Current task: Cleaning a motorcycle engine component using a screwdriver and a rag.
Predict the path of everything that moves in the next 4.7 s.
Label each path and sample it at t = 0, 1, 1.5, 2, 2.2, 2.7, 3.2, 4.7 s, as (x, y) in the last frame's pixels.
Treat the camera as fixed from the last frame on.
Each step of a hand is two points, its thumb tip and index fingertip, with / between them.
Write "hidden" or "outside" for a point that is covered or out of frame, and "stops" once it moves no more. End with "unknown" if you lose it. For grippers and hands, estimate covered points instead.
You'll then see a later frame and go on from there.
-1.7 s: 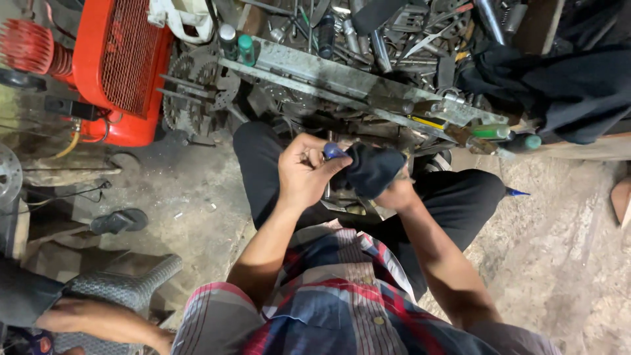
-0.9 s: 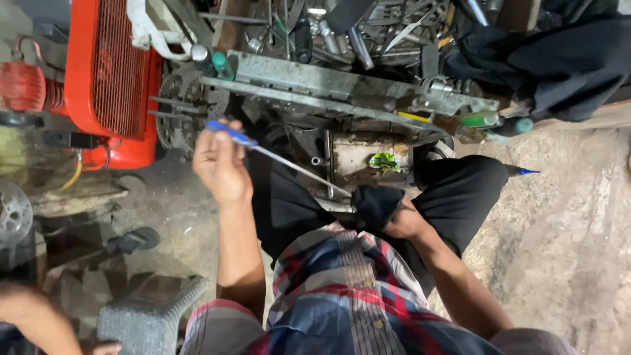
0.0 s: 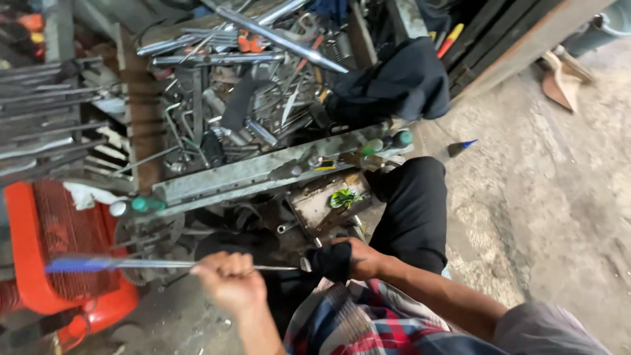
blue-handled screwdriver: (168, 264) (321, 212) (327, 229) (315, 228) (318, 231) (314, 237) (306, 241) (296, 242)
dark blue rag: (330, 261) (321, 225) (332, 230) (365, 210) (337, 224) (370, 229) (357, 224) (333, 219)
left hand: (190, 273)/(220, 271) (301, 247)/(304, 252) (312, 250)/(312, 262) (301, 245)/(299, 254) (310, 244)/(303, 249) (315, 246)/(307, 239) (311, 244)/(303, 241) (305, 241)/(300, 239)
right hand: (337, 274)/(336, 270) (306, 220)/(301, 208) (338, 238)/(327, 219) (371, 196)/(361, 190) (343, 231)/(332, 221) (386, 222)/(392, 222) (364, 218)/(364, 212) (338, 228)/(335, 224)

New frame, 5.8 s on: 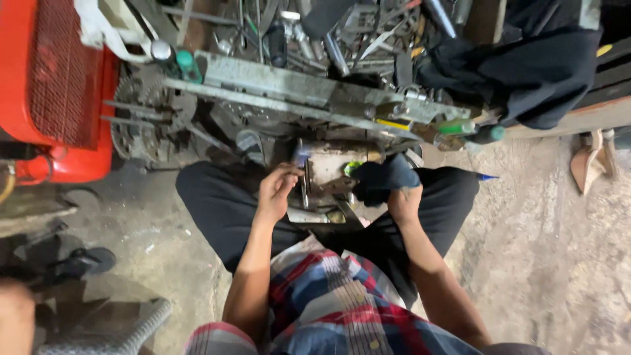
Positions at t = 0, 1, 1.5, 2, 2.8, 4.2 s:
blue-handled screwdriver: (300, 166) (323, 60) (296, 35) (291, 37) (288, 25) (288, 25)
dark blue rag: (385, 178) (370, 174) (367, 173) (365, 174) (353, 174) (359, 172)
left hand: (295, 178)/(299, 175) (293, 9)/outside outside outside (448, 33)/(475, 35) (231, 121)/(232, 92)
right hand: (391, 172)/(388, 170) (376, 169)/(369, 168) (370, 173)/(363, 170) (370, 173)/(363, 163) (361, 174)/(357, 160) (370, 167)/(374, 176)

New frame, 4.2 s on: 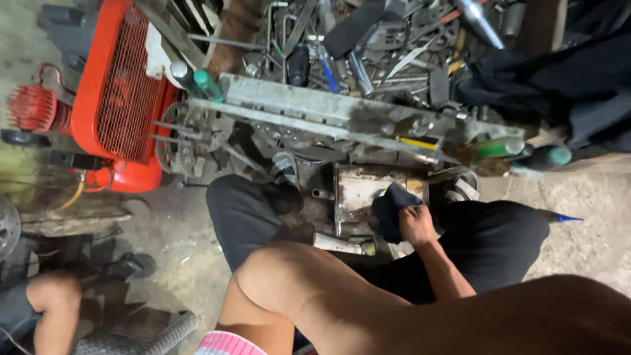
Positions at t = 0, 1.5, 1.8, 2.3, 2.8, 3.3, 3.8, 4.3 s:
dark blue rag: (392, 210) (378, 191) (390, 222) (397, 221) (378, 219) (364, 214) (363, 206) (349, 222)
metal socket tool with shaft: (416, 125) (416, 125) (396, 146) (366, 176) (341, 201) (326, 196) (303, 195) (327, 201)
left hand: (250, 171)/(253, 146) (442, 163)/(446, 84) (421, 194)/(425, 149) (384, 156)/(382, 131) (344, 216)/(340, 207) (337, 202)/(329, 205) (299, 189)/(299, 195) (327, 204)/(328, 191)
right hand: (405, 206)/(409, 216) (386, 226)/(385, 223) (396, 221)/(395, 210) (398, 220)/(390, 215) (385, 208)/(377, 194) (375, 216)/(373, 210) (369, 209)/(363, 207) (354, 222)/(347, 219)

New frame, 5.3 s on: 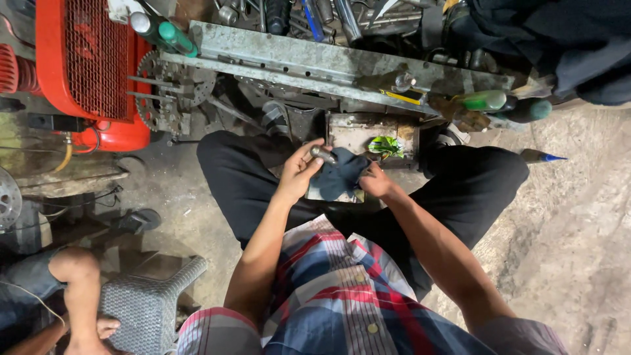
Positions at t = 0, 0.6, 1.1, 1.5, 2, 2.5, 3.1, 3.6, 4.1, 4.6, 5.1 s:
dark blue rag: (338, 174) (339, 177) (343, 158) (342, 159) (356, 159) (353, 156) (345, 152) (348, 153) (349, 157) (360, 142) (342, 146)
metal socket tool with shaft: (323, 155) (332, 154) (350, 138) (344, 150) (349, 163) (329, 173) (327, 164) (328, 161) (330, 166) (325, 158) (323, 163)
left hand: (323, 161)/(322, 141) (332, 161)/(328, 156) (336, 170)/(334, 169) (332, 171)/(330, 173) (347, 175)/(342, 177) (339, 170)/(327, 181) (329, 164)/(321, 166) (326, 167)/(326, 164) (326, 169)/(328, 168) (314, 161)/(327, 170) (318, 164)/(320, 182)
right hand: (358, 176)/(350, 164) (341, 182)/(334, 173) (350, 164)/(344, 163) (344, 164)/(340, 164) (361, 144)/(349, 152) (346, 154)/(346, 151) (345, 149)/(345, 154) (354, 142)/(344, 153) (350, 149)/(342, 151) (381, 124)/(352, 128) (344, 151)/(337, 149)

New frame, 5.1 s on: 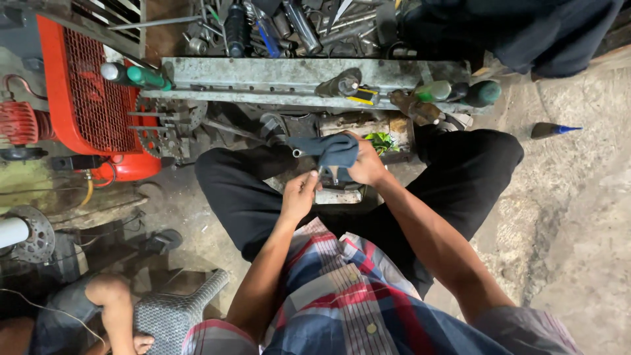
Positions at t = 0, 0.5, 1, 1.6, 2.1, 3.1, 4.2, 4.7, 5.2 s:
dark blue rag: (331, 151) (339, 156) (331, 156) (332, 155) (330, 161) (340, 163) (330, 172) (320, 171) (327, 163)
metal socket tool with shaft: (319, 170) (323, 164) (316, 169) (316, 174) (315, 176) (311, 174) (311, 165) (300, 168) (300, 163)
left hand: (314, 171)/(319, 188) (313, 169)/(327, 181) (313, 175)/(317, 176) (310, 176)/(319, 182) (312, 176)/(322, 181) (315, 178)/(308, 171) (314, 169)/(312, 154) (300, 158)/(294, 165) (298, 162)/(293, 154)
right hand: (335, 156)/(327, 155) (337, 150)/(328, 154) (329, 163)/(323, 161) (330, 163)/(324, 161) (328, 169)/(321, 167) (337, 153)/(332, 152) (328, 174)/(322, 170) (328, 183)/(314, 180) (333, 176)/(319, 174)

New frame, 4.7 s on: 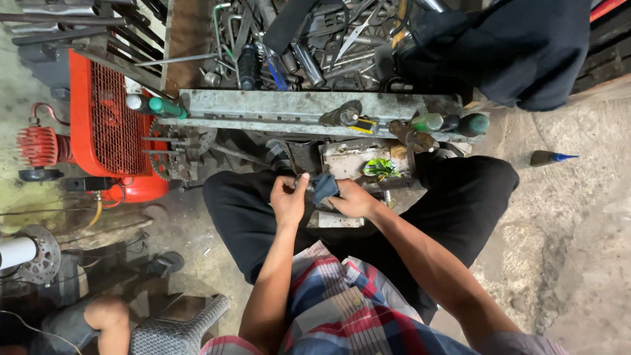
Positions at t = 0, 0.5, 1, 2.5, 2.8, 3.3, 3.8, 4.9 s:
dark blue rag: (323, 189) (330, 181) (330, 185) (335, 183) (328, 191) (329, 196) (331, 190) (330, 182)
metal socket tool with shaft: (304, 186) (304, 181) (301, 178) (294, 179) (308, 181) (310, 182) (314, 177) (306, 173)
left hand: (304, 176)/(298, 183) (302, 180)/(297, 172) (302, 182)/(289, 166) (279, 177)/(283, 175) (306, 183)/(307, 175) (306, 183)/(312, 171) (324, 175)/(315, 171) (314, 169)/(307, 168)
right hand: (331, 200)/(317, 198) (336, 194)/(323, 192) (335, 194)/(324, 190) (337, 189)/(324, 187) (331, 199)/(323, 196) (336, 202)/(322, 199) (331, 202)/(325, 198) (330, 194)/(333, 184)

